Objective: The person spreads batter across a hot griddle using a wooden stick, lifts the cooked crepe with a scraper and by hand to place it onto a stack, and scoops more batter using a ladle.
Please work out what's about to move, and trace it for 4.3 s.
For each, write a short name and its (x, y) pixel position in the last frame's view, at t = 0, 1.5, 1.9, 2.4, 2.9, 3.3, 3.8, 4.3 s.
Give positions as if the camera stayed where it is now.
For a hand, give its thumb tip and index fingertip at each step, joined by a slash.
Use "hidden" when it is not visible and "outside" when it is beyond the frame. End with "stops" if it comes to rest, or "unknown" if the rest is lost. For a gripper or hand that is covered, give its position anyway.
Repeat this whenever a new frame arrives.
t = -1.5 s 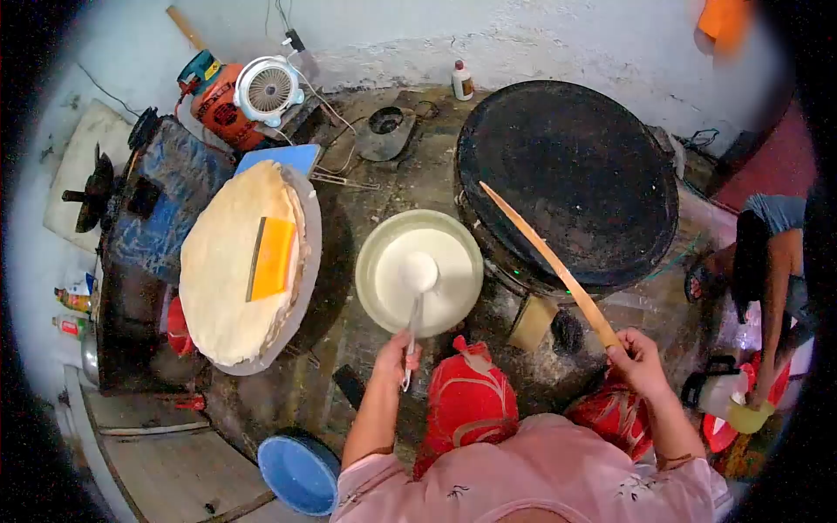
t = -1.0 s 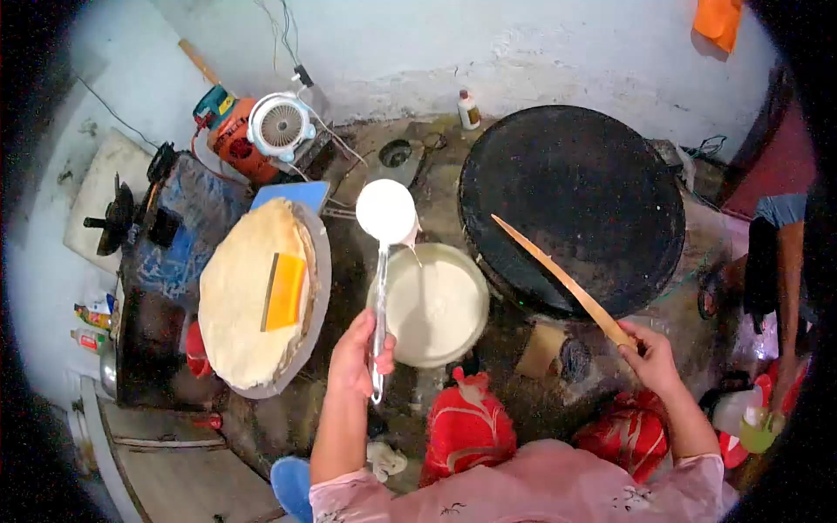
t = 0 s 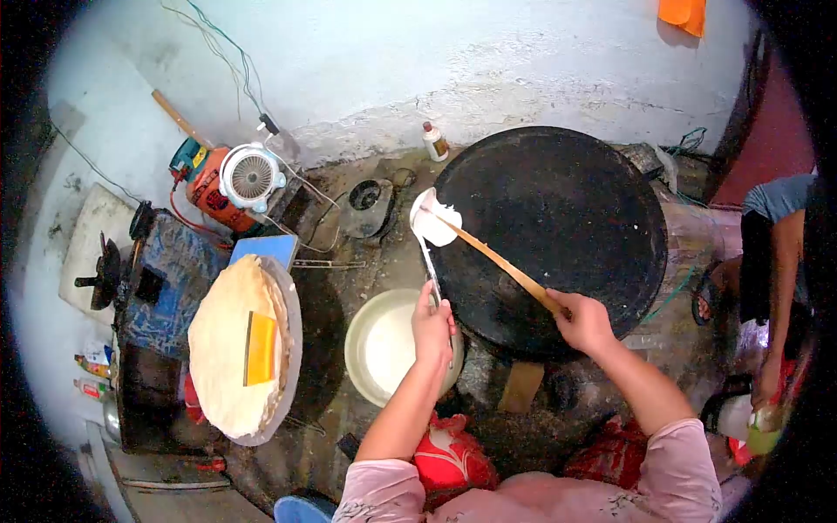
metal ladle: (424, 248) (362, 328) (383, 362) stops
long wooden spreading stick: (500, 260) (471, 250) (503, 206) (484, 230) (533, 187) (527, 206) (569, 187) (554, 205)
left hand: (451, 303)/(434, 281) (358, 383)/(370, 359) (378, 404)/(389, 387) (383, 402)/(390, 388) (384, 400)/(392, 386) (387, 398)/(394, 386) (386, 398)/(392, 386) (385, 401)/(384, 405)
right hand: (559, 312)/(551, 291) (530, 288)/(518, 264) (542, 255)/(533, 234) (535, 259)/(527, 242) (552, 239)/(549, 212) (552, 245)/(552, 220) (581, 246)/(583, 216) (575, 267)/(582, 231)

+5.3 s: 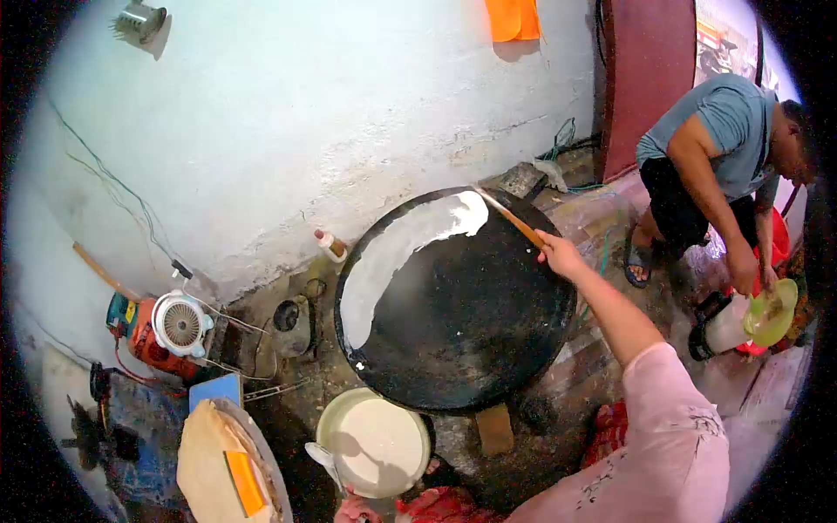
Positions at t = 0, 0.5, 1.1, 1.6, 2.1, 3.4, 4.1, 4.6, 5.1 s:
metal ladle: (333, 471) (350, 457) (345, 467) (341, 470) (339, 475) (336, 491) (326, 504) (323, 507) (331, 506)
long wooden spreading stick: (514, 220) (489, 229) (512, 235) (461, 283) (441, 296) (458, 330) (367, 388) (373, 407) (438, 414)
left hand: (347, 503)/(345, 507) (365, 503)/(362, 512) (364, 507)/(371, 513) (359, 509)/(368, 511) (358, 512)/(363, 501) outside/(357, 513) outside stops
right hand: (543, 246)/(535, 231) (519, 242)/(513, 238) (535, 266)/(531, 259) (501, 292)/(497, 285) (478, 306)/(474, 300) (503, 358)/(500, 349) (410, 430)/(399, 403) (413, 457)/(405, 426) (454, 461)/(453, 430)

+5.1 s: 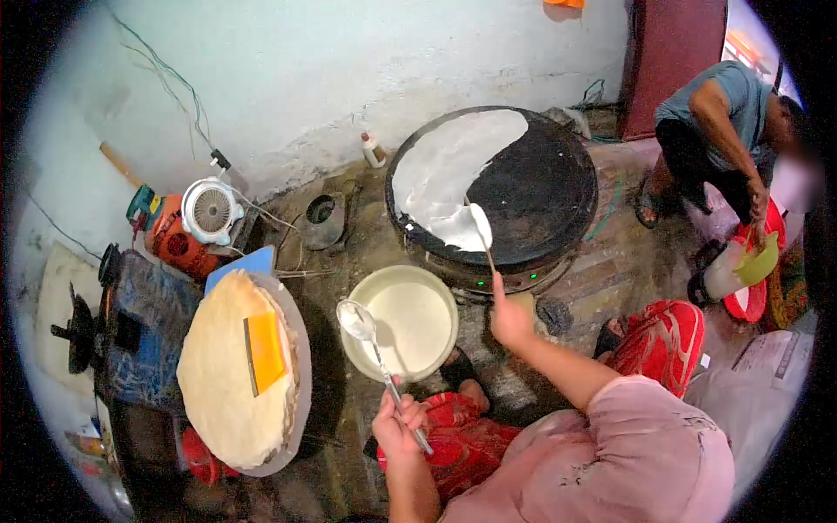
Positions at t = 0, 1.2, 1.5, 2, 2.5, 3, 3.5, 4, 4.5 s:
metal ladle: (375, 349) (396, 337) (405, 326) (422, 301) (431, 287) (434, 275) (429, 278) (435, 264) (437, 271)
long wooden spreading stick: (489, 256) (571, 222) (577, 215) (590, 185) (581, 151) (573, 144) (577, 148) (567, 129) (563, 147)
left hand: (384, 394)/(393, 379) (403, 379)/(413, 365) (409, 370)/(420, 356) (427, 346)/(435, 331) (436, 325)/(443, 311) (436, 314)/(449, 317) (433, 316)/(445, 320) (445, 308)/(454, 311) (448, 319)/(453, 310)
right hand: (499, 312)/(502, 273) (588, 262)/(584, 242) (605, 256)/(597, 236) (621, 219)/(611, 198) (608, 178)/(598, 165) (596, 158)/(587, 146) (608, 158)/(591, 144) (588, 142)/(579, 136) (580, 158)/(575, 156)

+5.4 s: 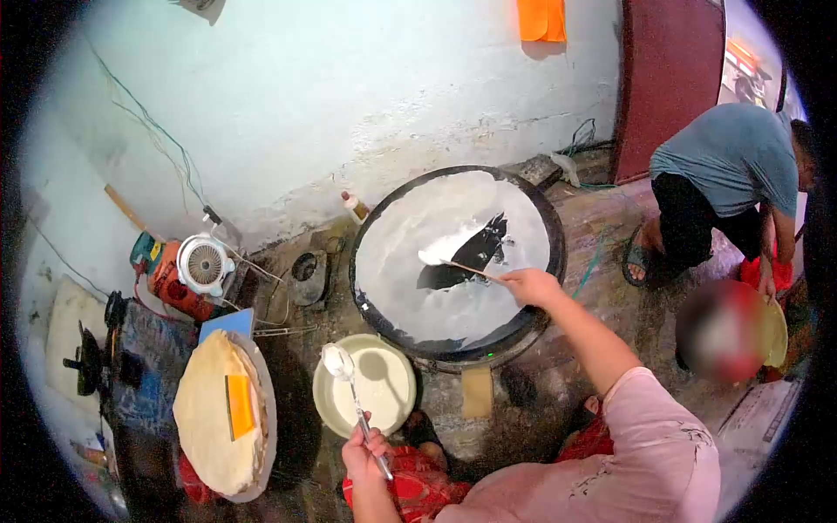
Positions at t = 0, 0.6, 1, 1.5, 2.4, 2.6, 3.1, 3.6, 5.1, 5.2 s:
metal ladle: (352, 388) (347, 399) (348, 399) (351, 396) (356, 394) (358, 397) (351, 406) (354, 404) (432, 355) (436, 348)
long wooden spreading stick: (480, 273) (505, 291) (485, 289) (502, 278) (560, 262) (506, 296) (491, 334) (519, 311) (525, 331) (511, 337)
left hand: (357, 426)/(365, 415) (352, 434)/(360, 423) (354, 435)/(361, 424) (355, 433)/(363, 422) (359, 431)/(368, 420) (359, 431)/(368, 421) (353, 437)/(363, 427) (357, 436)/(366, 426) (440, 392)/(445, 382) (446, 383)/(451, 376)
right hand: (512, 279)/(508, 274) (522, 304)/(514, 295) (509, 322)/(500, 305) (528, 312)/(522, 294) (574, 287)/(569, 284) (531, 312)/(527, 306) (524, 353)/(511, 335) (549, 351)/(540, 329) (542, 369)/(539, 359) (533, 374)/(530, 365)

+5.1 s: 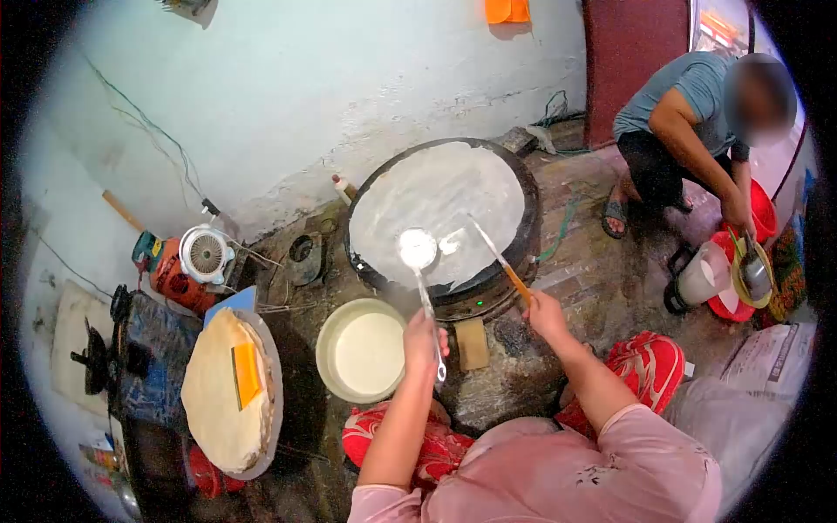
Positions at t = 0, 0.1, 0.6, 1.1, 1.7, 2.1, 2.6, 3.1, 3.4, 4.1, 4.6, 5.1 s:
metal ladle: (421, 284) (425, 279) (403, 265) (332, 364) (370, 373) stops
long wooden spreading stick: (506, 267) (495, 276) (514, 245) (514, 257) (478, 289) (457, 269) (461, 286) (454, 307) (459, 333) (505, 229) (492, 212) (501, 237)
left hand: (431, 319)/(436, 310) (437, 313)/(441, 306) (389, 314)/(406, 297) (326, 384)/(336, 381) (315, 358)/(321, 354) (374, 310)/(381, 303) (389, 311)/(397, 305) (404, 318)/(410, 308) (406, 316)/(415, 308) (408, 316)/(418, 308) (408, 315)/(418, 306) (417, 318)/(425, 309)
right hand: (527, 300)/(523, 293) (519, 309)/(516, 302) (525, 281)/(524, 271) (511, 299)/(512, 290) (493, 330)/(493, 304) (485, 309)/(483, 287) (496, 319)/(488, 303) (491, 329)/(485, 319) (496, 338)/(486, 328) (519, 251)/(514, 244) (494, 238)/(495, 233) (510, 268)/(504, 260)

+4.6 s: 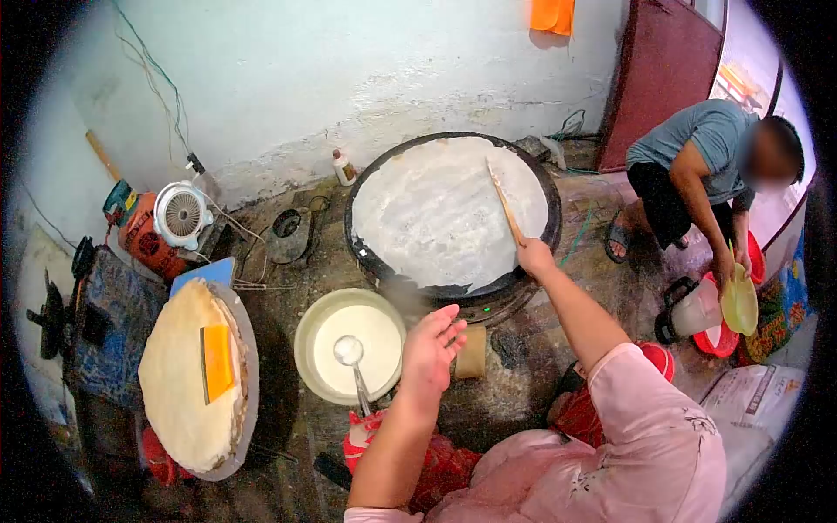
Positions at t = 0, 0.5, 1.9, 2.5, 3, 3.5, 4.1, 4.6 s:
long wooden spreading stick: (510, 216) (521, 243) (373, 328) (383, 339) stops
green plastic bowl with green spatula: (739, 301) (739, 301) (739, 301) (683, 289) (626, 278) (519, 293) (317, 420) (310, 428)
left hand: (443, 317)/(450, 308) (455, 322)/(461, 312) (453, 336)/(460, 321) (591, 308)/(580, 305) (625, 298)/(622, 293) (484, 354)/(480, 335) (325, 458)/(324, 448) (326, 455)/(322, 448)
right hand: (518, 243)/(517, 238) (539, 277)/(532, 267) (419, 384)/(414, 374) (521, 418)/(514, 407) (532, 400)/(524, 385) (535, 421)/(532, 417) (534, 423)/(535, 413) (523, 415)/(515, 408)

